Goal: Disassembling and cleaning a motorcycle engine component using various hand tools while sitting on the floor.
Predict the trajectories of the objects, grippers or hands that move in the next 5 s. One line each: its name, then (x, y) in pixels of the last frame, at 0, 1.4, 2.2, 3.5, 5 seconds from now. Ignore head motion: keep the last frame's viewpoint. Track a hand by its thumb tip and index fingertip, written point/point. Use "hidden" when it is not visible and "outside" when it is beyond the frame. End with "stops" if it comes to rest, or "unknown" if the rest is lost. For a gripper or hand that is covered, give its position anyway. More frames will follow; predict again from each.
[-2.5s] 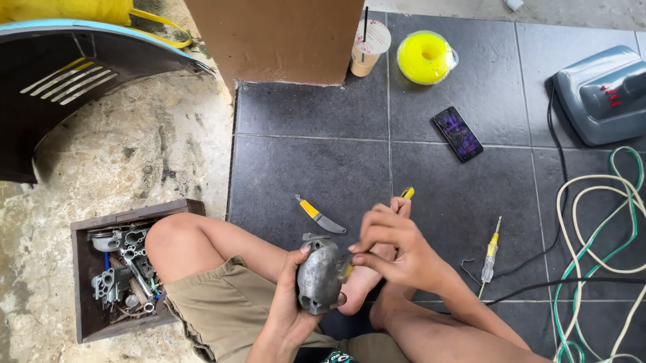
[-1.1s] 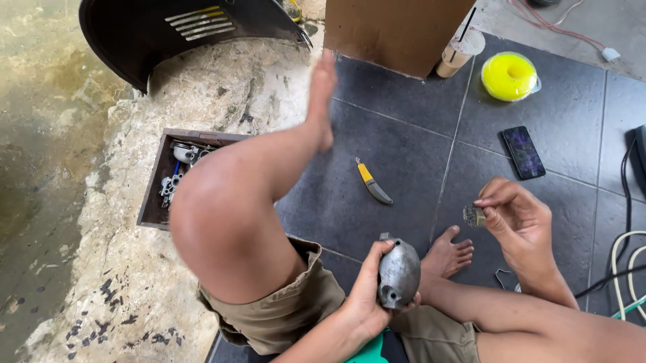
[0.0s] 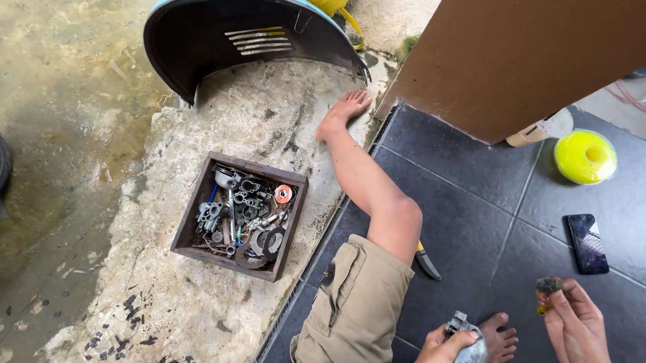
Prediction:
grey metal engine part: (467, 341) (442, 289) (442, 288) (429, 280) (341, 225)
yellow-handled wire brush: (546, 297) (515, 285) (518, 286) outside outside
left hand: (467, 340)/(477, 333) (452, 287)/(443, 283) (451, 283)/(442, 279) (429, 257)/(437, 265) (322, 197)/(349, 186)
right hand: (557, 295)/(553, 293) (525, 277)/(514, 265) (530, 277)/(518, 266) outside outside

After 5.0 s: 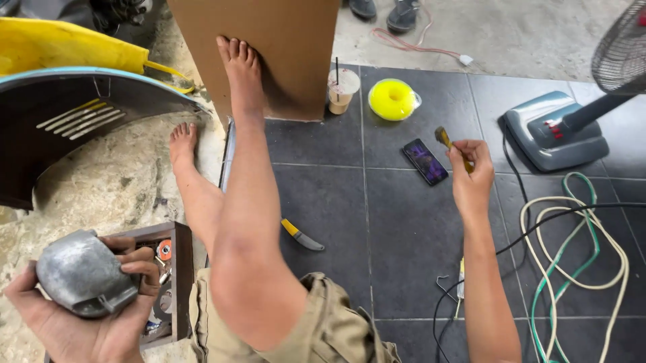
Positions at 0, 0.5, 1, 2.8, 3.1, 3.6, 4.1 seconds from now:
grey metal engine part: (86, 273) (215, 263) (255, 269) hidden (311, 264) (339, 278) (325, 294)
yellow-handled wire brush: (455, 151) (482, 60) (506, 114) (403, 244) (391, 250) (396, 241) (382, 259)
left hand: (29, 262)/(83, 237) (177, 246)/(227, 228) (307, 248)/(343, 227) unknown
right hand: (452, 152)/(455, 147) (485, 61)/(483, 58) (476, 120)/(480, 116) (391, 245)/(390, 239) (368, 259)/(372, 255) (366, 265)/(375, 269) (363, 272)/(368, 272)

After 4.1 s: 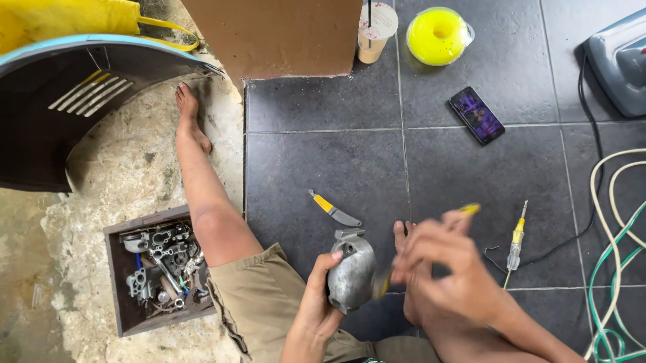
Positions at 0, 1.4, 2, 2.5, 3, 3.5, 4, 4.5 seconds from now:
grey metal engine part: (351, 271) (361, 278) (362, 283) (357, 290) (356, 296) (357, 291) (356, 295) (353, 287)
yellow-handled wire brush: (424, 250) (433, 246) (431, 264) (428, 259) (411, 280) (435, 247) (420, 274) (406, 279)
left hand: (334, 253)/(359, 244) (357, 267)/(369, 253) (349, 273)/(367, 268) (340, 272)/(367, 264) (340, 276)/(372, 271) (340, 274)/(371, 266) (344, 283)/(366, 276) (335, 280)/(354, 255)
right hand: (398, 264)/(405, 266) (404, 275)/(410, 278) (397, 293)/(408, 287) (391, 288)/(402, 285) (387, 294)/(400, 300) (400, 288)/(409, 293) (392, 297)/(399, 297) (386, 311)/(395, 306)

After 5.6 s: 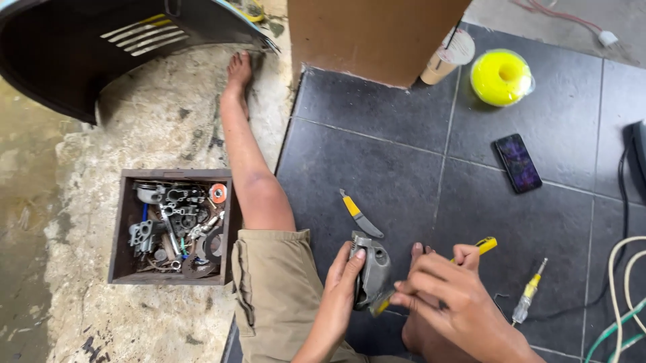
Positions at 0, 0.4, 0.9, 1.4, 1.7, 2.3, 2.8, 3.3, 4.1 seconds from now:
grey metal engine part: (371, 269) (375, 264) (370, 261) (370, 260) (368, 259) (360, 257) (351, 262) (365, 255) (381, 248)
yellow-handled wire brush: (434, 276) (439, 265) (426, 265) (426, 257) (426, 253) (428, 245) (416, 238) (403, 244) (409, 247)
left hand: (359, 254)/(372, 247) (366, 254)/(372, 252) (361, 252)/(367, 250) (360, 250)/(368, 248) (359, 249)/(368, 248) (350, 248)/(345, 234) (338, 249)/(335, 238) (355, 250)/(346, 233) (349, 232)/(361, 221)
right hand: (398, 298)/(406, 292) (400, 286)/(409, 283) (393, 288)/(397, 282) (395, 283)/(401, 279) (387, 280)/(390, 276) (387, 271)/(392, 268) (385, 264)/(391, 243) (376, 266)/(380, 225) (391, 254)/(393, 245)

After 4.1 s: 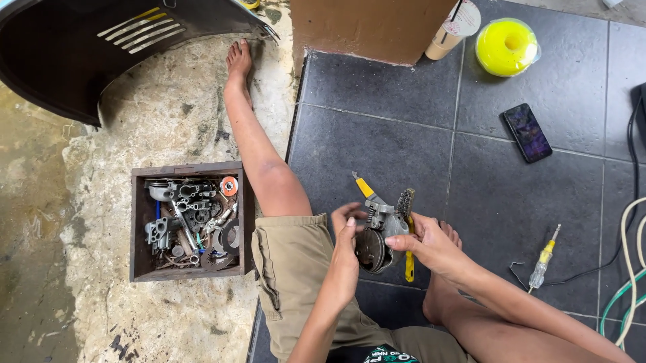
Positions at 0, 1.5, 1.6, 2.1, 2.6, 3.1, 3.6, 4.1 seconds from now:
grey metal engine part: (381, 237) (397, 236) (387, 238) (390, 234) (401, 222) (390, 213) (371, 220) (402, 241)
yellow-handled wire brush: (408, 235) (421, 244) (411, 245) (413, 246) (424, 238) (417, 207) (420, 222) (446, 181)
left hand: (348, 223)/(359, 212) (249, 52)/(241, 51) (250, 50)/(241, 47) (241, 43)/(232, 42) (267, 91)/(257, 76) (389, 224)/(377, 189) (367, 208)/(375, 208) (384, 217)/(419, 219)
right hand: (390, 242)/(392, 235) (411, 239)/(403, 228) (406, 242)/(396, 231) (405, 240)/(392, 227) (419, 226)/(401, 214) (401, 229)/(385, 198) (405, 209)/(400, 206) (443, 183)/(428, 182)

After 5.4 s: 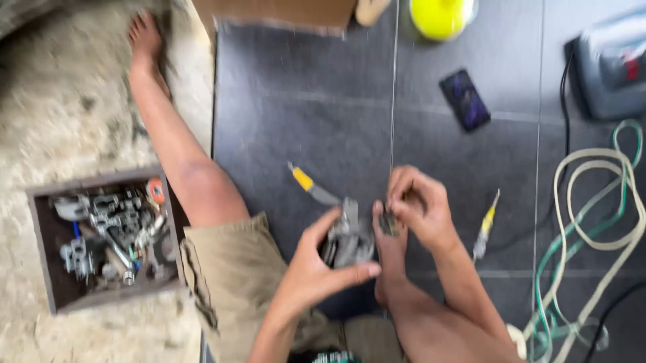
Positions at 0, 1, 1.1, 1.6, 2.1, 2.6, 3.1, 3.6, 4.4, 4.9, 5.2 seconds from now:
grey metal engine part: (348, 239) (357, 260) (357, 261) (355, 259) (353, 247) (354, 244) (358, 249) (358, 243) (358, 253) (359, 250) (357, 244)
yellow-handled wire brush: (396, 210) (401, 210) (403, 202) (399, 205) (400, 196) (400, 194) (398, 193) (392, 192) (391, 195) stops
left hand: (373, 268)/(358, 216) (385, 300)/(370, 251) (383, 298)/(372, 245) (380, 292)/(370, 246) (376, 275)/(366, 227) (380, 274)/(368, 226) (383, 277)/(371, 226) (383, 271)/(370, 223) (368, 288)/(378, 234) (373, 283)/(378, 231) (377, 277)/(375, 223)
right hand: (388, 203)/(395, 201) (378, 258)/(394, 229) (375, 250)/(394, 223) (372, 250)/(390, 225) (359, 228)/(387, 218) (366, 219)/(389, 219) (370, 208)/(392, 211) (369, 213)/(388, 215) (373, 202)/(391, 207) (376, 200)/(389, 205) (377, 198)/(389, 205)

